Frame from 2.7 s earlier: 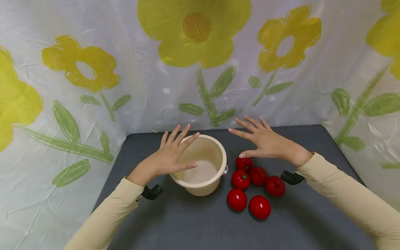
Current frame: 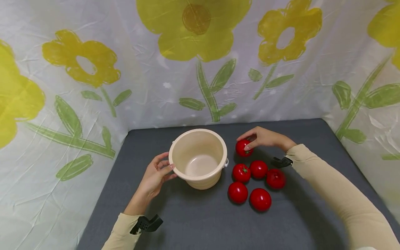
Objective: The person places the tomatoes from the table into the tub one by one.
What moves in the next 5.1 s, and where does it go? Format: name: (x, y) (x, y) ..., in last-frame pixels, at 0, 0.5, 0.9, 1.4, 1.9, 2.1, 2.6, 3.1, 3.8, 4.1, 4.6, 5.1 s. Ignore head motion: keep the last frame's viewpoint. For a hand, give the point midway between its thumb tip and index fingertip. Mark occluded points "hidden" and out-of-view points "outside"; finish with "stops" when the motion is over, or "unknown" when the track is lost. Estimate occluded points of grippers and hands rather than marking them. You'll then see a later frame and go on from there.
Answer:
red tomato: (244, 148) (240, 127) (230, 123) (209, 129) (196, 140) (193, 143) (189, 150) (188, 156) (189, 162) (190, 163) (190, 163) (198, 173)
right hand: (237, 144) (234, 124) (223, 120) (203, 126) (189, 136) (185, 139) (180, 147) (179, 153) (179, 159) stops

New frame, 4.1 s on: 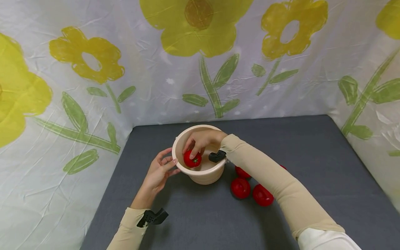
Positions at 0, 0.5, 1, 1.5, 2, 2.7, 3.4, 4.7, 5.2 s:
red tomato: (193, 158) (193, 159) (201, 168) stops
red tomato: (242, 173) (242, 173) (242, 173) (242, 173) (242, 173) (242, 173) (244, 169) (245, 156) (247, 134)
right hand: (183, 155) (184, 156) (184, 155) (182, 144) (206, 128) (241, 150) (237, 166) (237, 155) (240, 134)

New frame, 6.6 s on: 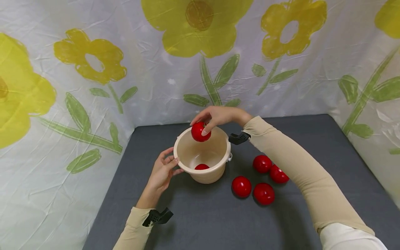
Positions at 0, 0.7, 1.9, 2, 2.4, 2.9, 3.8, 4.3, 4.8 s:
red tomato: (201, 132) (194, 148) (214, 156) stops
right hand: (194, 128) (187, 147) (186, 148) (187, 147) (193, 136) (217, 126) (250, 140) (255, 150) (255, 158)

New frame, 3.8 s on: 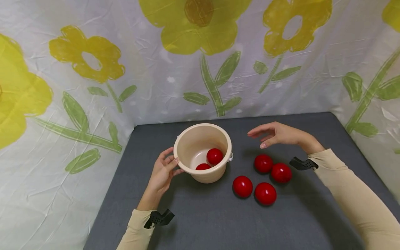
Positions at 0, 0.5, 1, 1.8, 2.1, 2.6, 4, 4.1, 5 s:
red tomato: (263, 164) (263, 164) (263, 164) (263, 160) (262, 147) (254, 126) (201, 131) (200, 134) (195, 148)
right hand: (251, 140) (256, 150) (257, 158) (256, 156) (256, 144) (247, 123) (195, 127) (193, 129) (187, 144)

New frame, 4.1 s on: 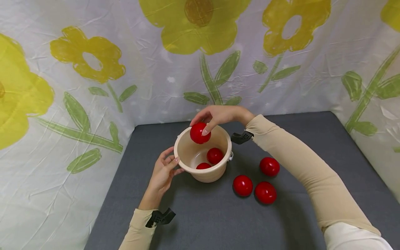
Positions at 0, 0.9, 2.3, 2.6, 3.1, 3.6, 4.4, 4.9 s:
red tomato: (200, 133) (195, 147) (193, 152) (197, 158) stops
right hand: (194, 129) (187, 144) (186, 151) (186, 149) (186, 136) (217, 128) (257, 157) (260, 165)

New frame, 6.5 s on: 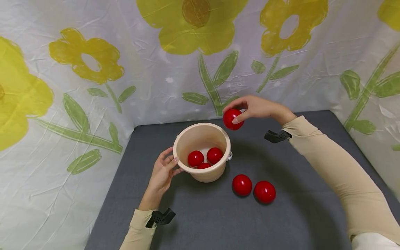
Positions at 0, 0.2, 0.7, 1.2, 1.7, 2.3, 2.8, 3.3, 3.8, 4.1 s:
red tomato: (233, 119) (226, 118) (209, 124) (199, 134) (196, 141) (196, 149) (196, 152) (194, 159) stops
right hand: (225, 116) (217, 116) (200, 121) (190, 131) (186, 140) (186, 149) (186, 152) (185, 151) (184, 146) (188, 136)

